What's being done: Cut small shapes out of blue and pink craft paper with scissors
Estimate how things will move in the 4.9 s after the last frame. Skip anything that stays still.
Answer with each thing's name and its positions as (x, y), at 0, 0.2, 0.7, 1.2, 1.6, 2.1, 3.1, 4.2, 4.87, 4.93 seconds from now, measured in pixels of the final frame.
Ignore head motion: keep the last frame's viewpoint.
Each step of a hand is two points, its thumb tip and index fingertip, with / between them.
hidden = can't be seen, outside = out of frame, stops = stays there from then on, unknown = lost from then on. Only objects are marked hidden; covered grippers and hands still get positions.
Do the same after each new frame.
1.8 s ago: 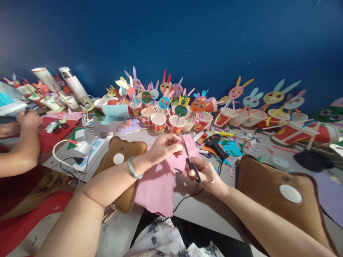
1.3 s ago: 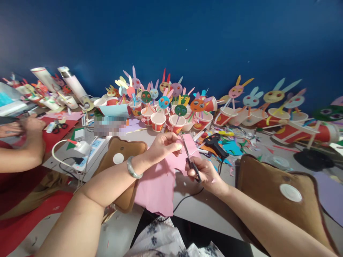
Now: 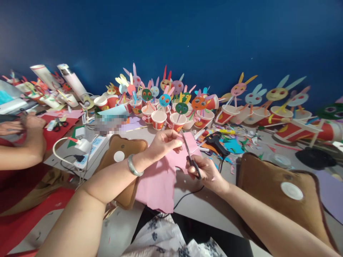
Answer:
black-handled scissors: (190, 157) (195, 153) (187, 158) (167, 182) (172, 167) (182, 157) (182, 148) stops
large pink paper sheet: (157, 183) (157, 183) (157, 183) (157, 183) (157, 183) (157, 183) (157, 183) (162, 173) (168, 177) (168, 177)
left hand: (185, 140)/(181, 142) (186, 139)/(180, 143) (177, 132)/(172, 134) (144, 180)/(144, 182) (162, 212)/(162, 215) (179, 203)/(181, 197) (171, 186)/(167, 189) (158, 177)/(160, 175) (169, 185)/(175, 166) (174, 188)/(178, 170)
right hand: (186, 165)/(189, 170) (188, 161)/(191, 167) (180, 164)/(185, 162) (172, 190)/(169, 179) (171, 178)/(173, 173) (177, 163)/(181, 165) (179, 153)/(180, 155) stops

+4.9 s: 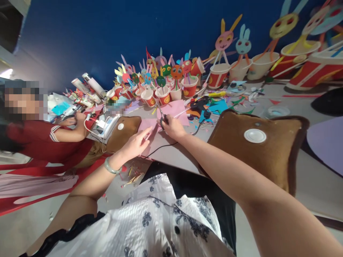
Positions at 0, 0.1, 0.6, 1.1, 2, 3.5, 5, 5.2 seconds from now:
black-handled scissors: (162, 116) (162, 117) (167, 113) (189, 96) (178, 105) (170, 109) (176, 107) (176, 107)
large pink paper sheet: (146, 131) (146, 131) (146, 131) (146, 131) (134, 134) (134, 132) (137, 131) (137, 131)
left hand: (148, 140)/(153, 128) (152, 142)/(156, 131) (159, 119)/(158, 118) (163, 124)/(161, 115) (143, 119)/(137, 121) (139, 117)/(134, 118) (147, 114)/(149, 113) (147, 114)/(149, 113)
right hand: (159, 120)/(163, 123) (159, 121)/(163, 123) (163, 117)/(166, 120) (179, 99)/(182, 104) (169, 109)/(175, 113) (165, 115)/(173, 119) (167, 109)/(174, 115) (169, 110)/(174, 115)

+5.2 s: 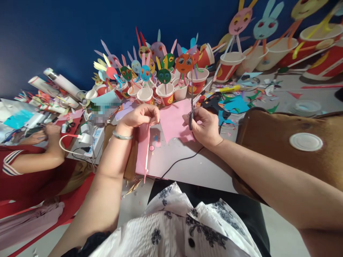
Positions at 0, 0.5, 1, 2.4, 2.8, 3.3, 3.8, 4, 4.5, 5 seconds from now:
large pink paper sheet: (144, 148) (145, 148) (149, 150) (152, 158) stops
left hand: (153, 123)/(156, 122) (154, 123)/(158, 121) (162, 124)/(164, 119) (181, 137)/(174, 132) (180, 135)/(174, 136) (179, 134)/(176, 134) (178, 131)/(177, 131) (178, 128)/(182, 127) (172, 123)/(180, 125) (167, 121)/(173, 120)

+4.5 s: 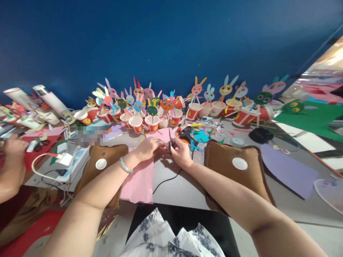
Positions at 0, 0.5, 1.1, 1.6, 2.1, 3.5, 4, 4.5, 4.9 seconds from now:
black-handled scissors: (170, 141) (170, 141) (181, 132) (165, 147) (164, 146) (211, 122) (206, 126) (222, 119) (183, 134)
smaller pink paper with jagged edge: (162, 137) (162, 137) (164, 141) (162, 140) (162, 141) (165, 147) (164, 139) (165, 142) (161, 150)
blue paper piece: (200, 136) (200, 136) (200, 136) (200, 136) (200, 136) (200, 136) (197, 133) (204, 126) (169, 146)
left hand: (158, 147)/(164, 149) (153, 145)/(158, 144) (150, 145)/(154, 145) (153, 142)/(154, 145) (153, 143)/(154, 147) (153, 152)/(158, 151) (154, 142)/(157, 145) (154, 147)/(159, 144) (164, 145)/(166, 140)
right hand: (165, 143)/(171, 149) (165, 144)/(171, 150) (173, 135)/(175, 141) (162, 151)/(167, 153) (163, 151)/(168, 154) (205, 125)/(207, 122) (202, 124)/(205, 121) (208, 126)/(217, 120) (177, 145)/(181, 137)

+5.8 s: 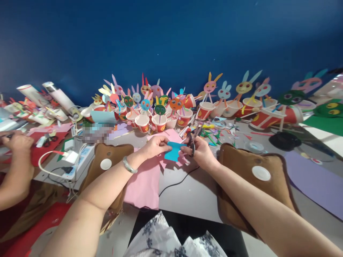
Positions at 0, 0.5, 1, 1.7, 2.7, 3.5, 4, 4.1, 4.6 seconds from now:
black-handled scissors: (193, 139) (187, 145) (179, 149) (179, 150) (180, 151) (180, 150) (181, 150) (181, 150) (183, 148)
blue paper piece: (174, 151) (163, 128) (164, 130) (167, 133) (169, 134) (170, 138) stops
left hand: (174, 149)/(169, 147) (162, 130)/(159, 135) (163, 130)/(160, 136) (164, 133)/(161, 139) (167, 136)/(163, 141) (168, 139)/(165, 140) stops
right hand: (179, 147)/(186, 143) (178, 148)/(181, 148) (170, 158)/(178, 160) (171, 156)/(179, 163) (170, 156)/(179, 163) (170, 155)/(179, 163) (172, 154)/(180, 164) (172, 154)/(180, 165) (173, 152)/(181, 160)

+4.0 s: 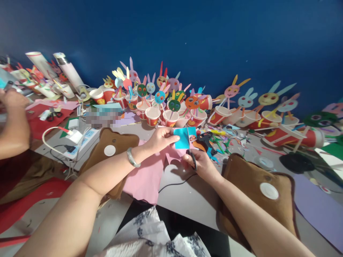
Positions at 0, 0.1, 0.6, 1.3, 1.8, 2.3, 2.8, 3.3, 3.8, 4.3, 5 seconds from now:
black-handled scissors: (191, 151) (191, 151) (194, 150) (199, 161) (208, 152) (209, 151) (211, 147) (210, 148) (213, 146) (213, 146) (208, 149)
blue paper piece: (182, 138) (182, 138) (181, 138) (184, 146) (185, 146) (187, 148) (187, 148) (187, 149) (188, 147) (189, 150) (188, 146)
left hand: (180, 138)/(176, 140) (180, 137)/(175, 140) (181, 137)/(176, 140) (188, 147)/(176, 150) (190, 149)/(185, 152) (191, 154)/(184, 152) (193, 151)/(184, 152) (192, 152)/(184, 152) (186, 147)/(184, 148) (183, 143)/(186, 140) (189, 147)/(186, 148)
right hand: (181, 153)/(186, 165) (181, 153)/(186, 165) (182, 152)/(189, 161) (190, 157)/(187, 158) (191, 151)/(192, 154) (192, 151)/(195, 156) (192, 150)/(193, 150) (191, 150)/(193, 154) (195, 146)/(194, 153) (191, 150)/(193, 156) (188, 152)/(192, 154)

